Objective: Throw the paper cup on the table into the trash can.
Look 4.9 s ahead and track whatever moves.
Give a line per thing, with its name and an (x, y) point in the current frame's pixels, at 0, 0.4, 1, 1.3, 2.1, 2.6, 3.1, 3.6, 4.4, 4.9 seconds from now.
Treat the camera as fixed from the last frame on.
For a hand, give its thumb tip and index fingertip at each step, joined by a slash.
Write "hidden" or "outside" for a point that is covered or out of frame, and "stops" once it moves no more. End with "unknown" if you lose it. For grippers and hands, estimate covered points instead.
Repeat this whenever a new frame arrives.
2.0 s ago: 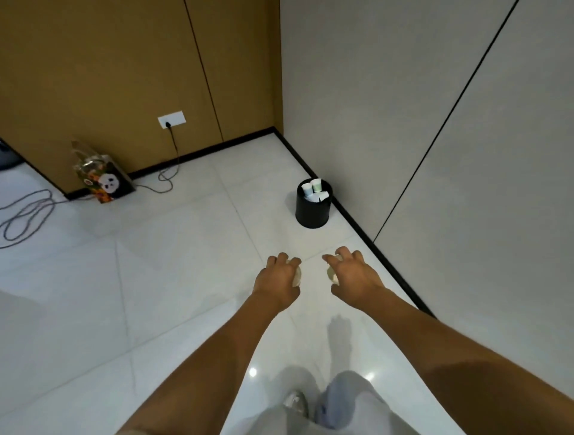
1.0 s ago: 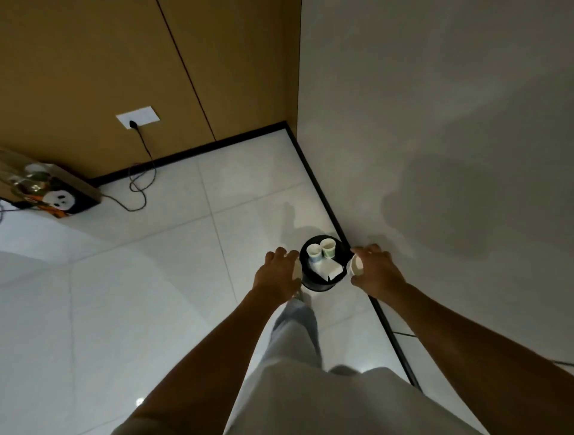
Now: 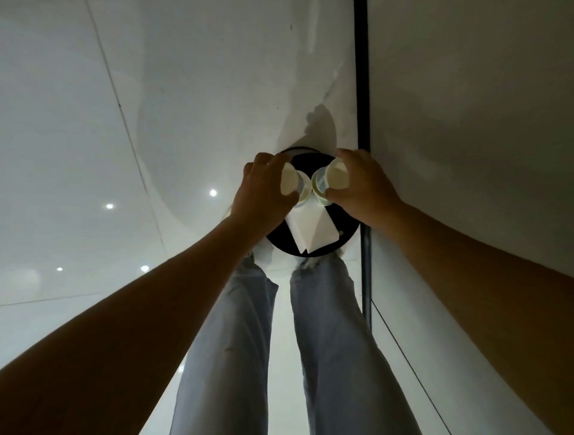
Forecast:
white paper cup with blue print: (291, 180) (301, 188) stops
white paper cup: (332, 177) (322, 187) (329, 191) stops
left hand: (298, 193)/(289, 155) (305, 200)/(301, 161) (269, 214)/(257, 165) (47, 346)/outside unknown
right hand: (324, 190)/(336, 147) (321, 198)/(323, 157) (314, 205)/(322, 146) (177, 279)/(153, 105) unknown

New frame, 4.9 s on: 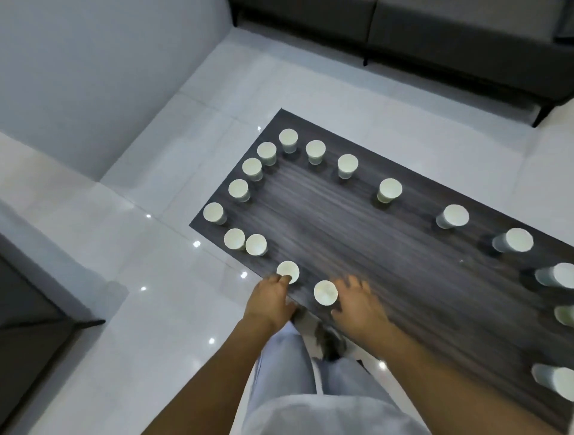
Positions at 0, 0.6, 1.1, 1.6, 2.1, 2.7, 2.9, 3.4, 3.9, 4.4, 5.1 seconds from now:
white paper cup with blue print: (288, 272) (288, 272) (305, 274) (400, 342) outside hidden hidden hidden hidden hidden hidden
white paper cup with blue print: (326, 293) (326, 293) (332, 291) (421, 383) outside hidden hidden hidden hidden hidden hidden
left hand: (296, 299)/(289, 276) (293, 279)/(307, 261) (297, 283)/(314, 269) (389, 349)/(413, 336) outside unknown
right hand: (333, 307)/(333, 277) (312, 296)/(321, 271) (325, 295)/(342, 273) (412, 383)/(457, 370) outside unknown

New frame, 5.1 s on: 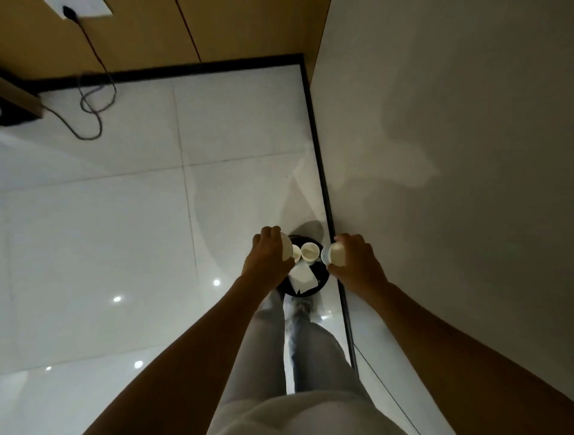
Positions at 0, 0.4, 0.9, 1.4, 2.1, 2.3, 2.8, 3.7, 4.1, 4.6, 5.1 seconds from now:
white paper cup with blue print: (286, 248) (292, 237) (295, 253) stops
white paper cup with blue print: (334, 255) (317, 243) (308, 253) stops
left hand: (295, 257)/(279, 228) (297, 242)/(287, 223) (298, 258)/(290, 236) (289, 258)/(283, 233) (173, 384)/(142, 359) outside outside outside outside outside outside
right hand: (326, 266)/(337, 237) (311, 249)/(318, 230) (305, 257)/(306, 237) (303, 258)/(302, 233) (192, 359)/(159, 331) outside outside outside outside outside outside

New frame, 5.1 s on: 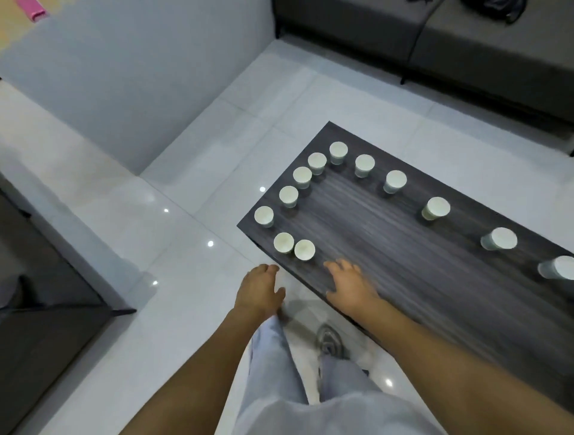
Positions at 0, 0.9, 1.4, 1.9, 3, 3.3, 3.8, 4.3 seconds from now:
white paper cup with green print: (283, 243) (283, 243) (288, 243) (326, 244) outside outside hidden hidden
white paper cup with blue print: (305, 250) (305, 250) (307, 248) (348, 265) outside hidden hidden hidden
left hand: (284, 283)/(277, 263) (293, 251)/(298, 231) (282, 247)/(292, 234) (314, 247)/(334, 233) outside unknown
right hand: (327, 290)/(326, 260) (292, 255)/(305, 234) (301, 253)/(309, 233) (336, 267)/(357, 255) unknown

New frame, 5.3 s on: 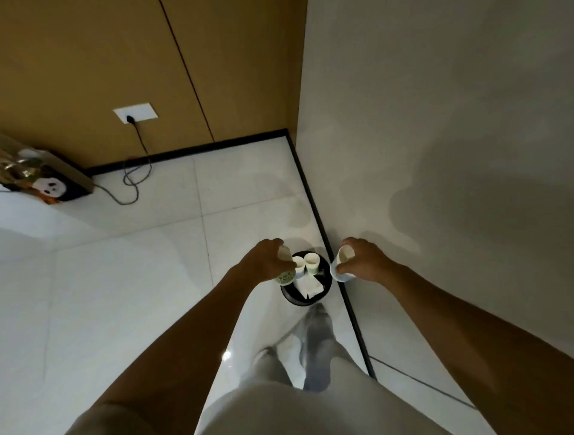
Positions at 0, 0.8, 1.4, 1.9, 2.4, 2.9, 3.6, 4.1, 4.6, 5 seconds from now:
white paper cup with green print: (284, 266) (295, 251) (301, 265) (297, 269) stops
white paper cup with blue print: (343, 264) (315, 248) (310, 263) stops
left hand: (294, 264)/(284, 245) (300, 251)/(291, 237) (305, 266)/(298, 254) (291, 253)/(282, 242) (214, 288)/(192, 279) outside unknown
right hand: (335, 271)/(340, 243) (311, 253)/(315, 236) (308, 266)/(307, 250) (304, 256)/(300, 241) (227, 281)/(202, 264) outside unknown

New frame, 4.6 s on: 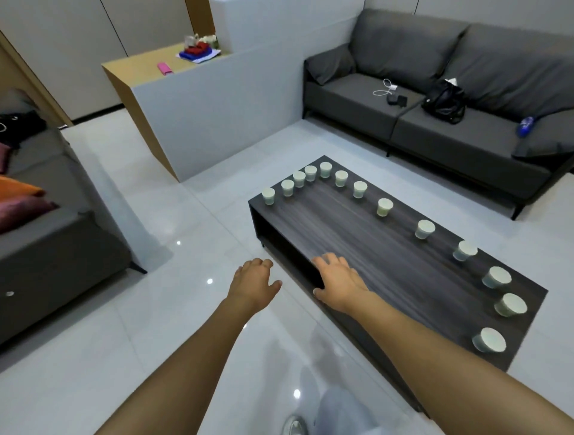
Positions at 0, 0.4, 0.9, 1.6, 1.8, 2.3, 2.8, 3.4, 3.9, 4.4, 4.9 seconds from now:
white paper cup: (268, 196) (268, 196) (268, 196) (268, 196) (268, 196) (271, 188) (274, 175) (291, 247) outside outside hidden
white paper cup with blue print: (288, 187) (288, 187) (288, 187) (288, 187) (288, 187) (286, 185) (290, 185) (279, 288) outside hidden hidden
left hand: (280, 278)/(269, 262) (280, 195)/(273, 191) (262, 166)/(258, 167) (275, 186)/(275, 180) (274, 196)/(276, 188) (270, 190)/(275, 184) (273, 177)/(282, 173) (284, 248)/(306, 251) outside outside unknown
right hand: (317, 287)/(314, 256) (309, 201)/(309, 184) (288, 173)/(289, 163) (282, 180)/(285, 173) (283, 188)/(285, 180) (285, 186)/(286, 179) (284, 186)/(295, 181) (267, 283)/(294, 288) outside unknown

